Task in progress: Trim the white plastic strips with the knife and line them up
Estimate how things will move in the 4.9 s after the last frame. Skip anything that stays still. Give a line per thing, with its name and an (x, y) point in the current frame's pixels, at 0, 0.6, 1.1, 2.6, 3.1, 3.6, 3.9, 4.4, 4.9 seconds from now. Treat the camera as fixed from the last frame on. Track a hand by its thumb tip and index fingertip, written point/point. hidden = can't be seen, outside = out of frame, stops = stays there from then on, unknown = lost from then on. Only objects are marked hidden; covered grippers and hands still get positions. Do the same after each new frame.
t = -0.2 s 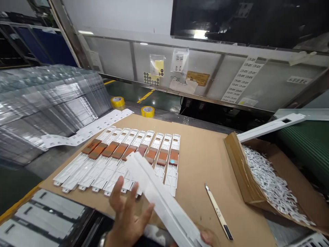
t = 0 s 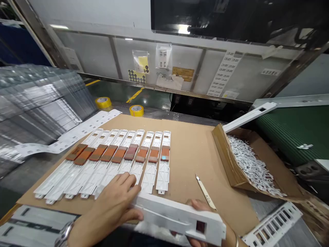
white plastic strip: (159, 213) (159, 187) (147, 188) (98, 184) (58, 186) (14, 190) (57, 174) (59, 180) (60, 180)
red-brown taped block: (76, 152) (76, 152) (76, 152) (76, 152) (76, 152) (79, 153) (85, 156) (89, 152) (66, 166)
left hand: (141, 209)/(137, 194) (152, 204)/(161, 194) (134, 199)/(146, 190) unknown
right hand: (191, 197)/(180, 234) (169, 182)/(162, 182) (155, 180)/(152, 187) (105, 173)/(105, 183) (78, 158)/(78, 158) (75, 154)/(81, 146) (83, 159)/(91, 145) (85, 153)/(91, 151) (72, 179)/(59, 151)

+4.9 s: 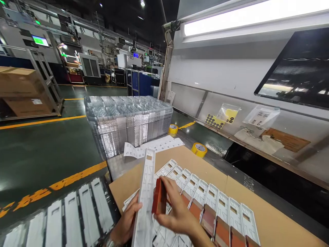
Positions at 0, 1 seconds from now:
white plastic strip: (145, 202) (167, 215)
red-brown taped block: (159, 197) (161, 240)
left hand: (144, 201)/(151, 189) (165, 246)/(167, 228)
right hand: (158, 215)/(161, 178) (169, 201)/(171, 192)

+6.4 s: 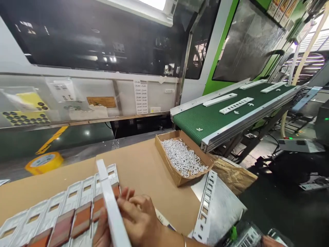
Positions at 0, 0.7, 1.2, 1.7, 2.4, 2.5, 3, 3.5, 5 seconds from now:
white plastic strip: (112, 206) (96, 229) outside outside outside outside outside outside outside
cream-handled utility knife: (163, 220) (155, 213) outside outside outside outside outside outside (142, 243)
right hand: (121, 217)/(117, 213) (155, 218)/(155, 214) outside/(150, 240) outside outside outside outside outside outside/(142, 237)

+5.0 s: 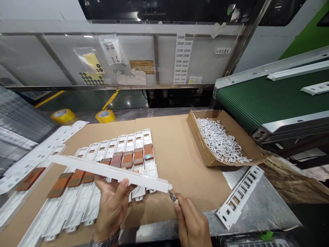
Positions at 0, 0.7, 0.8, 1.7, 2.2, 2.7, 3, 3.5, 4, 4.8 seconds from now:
white plastic strip: (112, 173) (113, 172) (113, 172) (117, 176) (127, 207) (122, 167) (124, 170) (127, 170) (128, 169) (120, 168)
cream-handled utility knife: (176, 202) (175, 202) (175, 202) (184, 195) (199, 180) (173, 199) (165, 215) (160, 216) (160, 216) (171, 206)
right hand: (178, 209)/(173, 195) (177, 209)/(172, 196) (177, 208)/(172, 196) (186, 201)/(181, 190) (187, 181)/(184, 174) (175, 201)/(168, 190) (165, 218)/(161, 222) (161, 215)/(165, 228) (161, 216)/(166, 230) (173, 211)/(165, 197)

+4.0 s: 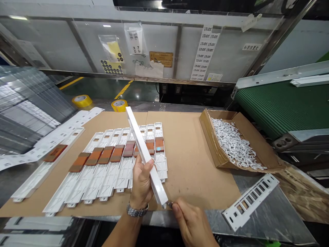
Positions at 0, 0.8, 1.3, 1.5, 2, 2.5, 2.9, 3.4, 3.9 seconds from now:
white plastic strip: (147, 156) (138, 155) (129, 159) (125, 161) (130, 162) (131, 162) (130, 163) (136, 164) (142, 163)
cream-handled utility knife: (172, 205) (184, 198) (179, 193) (178, 191) (178, 192) (178, 191) (182, 189) (196, 186) (202, 193)
left hand: (155, 158)/(150, 156) (146, 156)/(137, 151) unknown
right hand: (174, 205)/(178, 219) (186, 203)/(179, 189) (180, 199)/(178, 187) (180, 198)/(178, 187) (178, 197)/(178, 186) (179, 198)/(177, 186) (182, 196)/(180, 184) (196, 191)/(194, 180) (193, 188)/(189, 192)

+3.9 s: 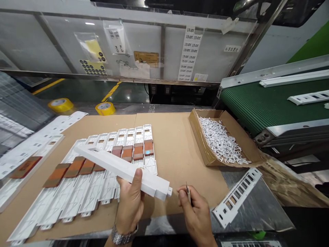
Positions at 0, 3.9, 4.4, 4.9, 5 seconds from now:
white plastic strip: (125, 171) hidden (173, 168) (169, 165) (173, 173)
cream-handled utility knife: (189, 196) (184, 158) (211, 154) (203, 161) (202, 163)
right hand: (180, 191)/(176, 196) (185, 156)/(185, 160) (206, 157)/(200, 152) unknown

